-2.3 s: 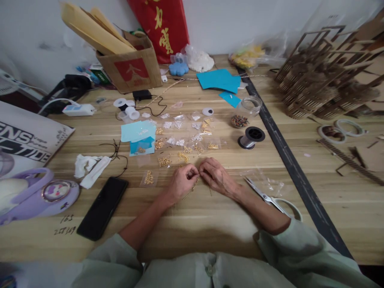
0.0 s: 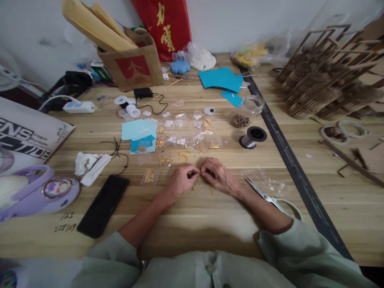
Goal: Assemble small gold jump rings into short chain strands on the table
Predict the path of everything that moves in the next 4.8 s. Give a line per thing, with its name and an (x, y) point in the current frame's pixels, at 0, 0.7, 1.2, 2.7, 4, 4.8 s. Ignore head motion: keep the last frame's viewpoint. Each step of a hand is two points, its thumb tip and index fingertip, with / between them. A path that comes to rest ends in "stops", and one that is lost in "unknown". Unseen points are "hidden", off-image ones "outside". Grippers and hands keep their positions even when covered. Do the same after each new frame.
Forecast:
gold chain strand: (199, 174) (200, 175) (200, 175) (201, 169) (204, 165) (204, 166)
left hand: (197, 175)/(200, 175) (196, 174)/(199, 175) (197, 174)/(199, 175) (195, 173)/(198, 173) (191, 188)/(189, 192) (185, 192)/(185, 196)
right hand: (203, 173)/(203, 176) (204, 174)/(203, 176) (202, 174)/(202, 176) (206, 168)/(203, 168) (212, 161)/(211, 163) (212, 160)/(211, 162)

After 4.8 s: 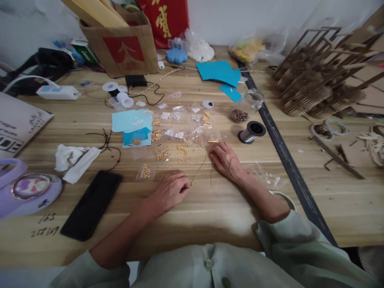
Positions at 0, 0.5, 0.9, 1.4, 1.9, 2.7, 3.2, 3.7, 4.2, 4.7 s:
right hand: (212, 154)/(211, 156) (216, 170)/(213, 172) (216, 185)/(213, 188) (227, 197)/(221, 198) (224, 209)/(220, 210) (206, 160)/(207, 163) (208, 157)/(207, 159) stops

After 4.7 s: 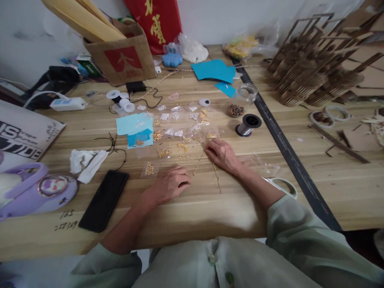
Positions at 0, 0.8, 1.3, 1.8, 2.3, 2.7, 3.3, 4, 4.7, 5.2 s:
left hand: (190, 184)/(189, 187) (190, 182)/(186, 186) (189, 183)/(186, 187) (189, 182)/(186, 186) (191, 186)/(195, 188) (207, 199)/(213, 191) (219, 219)/(226, 195) (217, 214)/(224, 194) (216, 208)/(222, 184) (217, 208)/(222, 185)

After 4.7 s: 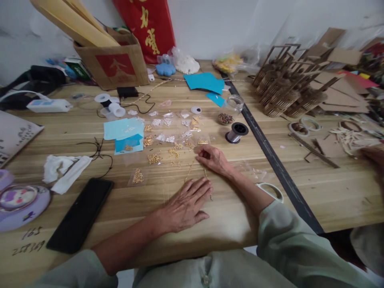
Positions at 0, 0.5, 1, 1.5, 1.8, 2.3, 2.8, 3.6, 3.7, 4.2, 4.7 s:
left hand: (207, 216)/(213, 191) (208, 217)/(213, 192) (207, 217)/(214, 194) (208, 217)/(214, 195) (209, 220)/(210, 213) (200, 198)/(201, 198) (188, 181)/(187, 179) (186, 180)/(185, 182) (186, 180)/(185, 182) (188, 182)/(192, 177) (191, 186)/(196, 181)

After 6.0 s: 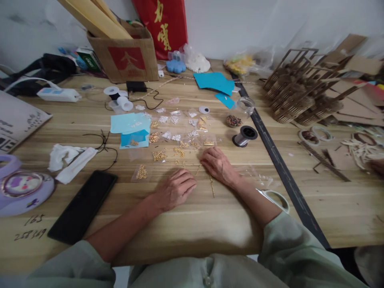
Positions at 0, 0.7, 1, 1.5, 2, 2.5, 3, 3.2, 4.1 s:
left hand: (194, 186)/(198, 186) (194, 186)/(195, 187) (193, 182)/(195, 182) (192, 178)/(190, 175) (190, 176)/(189, 179) (193, 175)/(198, 163) (194, 176)/(196, 176) (194, 174)/(195, 177) (192, 171)/(192, 181)
right hand: (203, 162)/(201, 163) (205, 159)/(203, 161) (207, 158)/(206, 160) (209, 158)/(207, 159) (207, 157)/(208, 157) (204, 165)/(204, 163) (203, 164)/(199, 163) (203, 165)/(198, 164) (204, 162)/(200, 161)

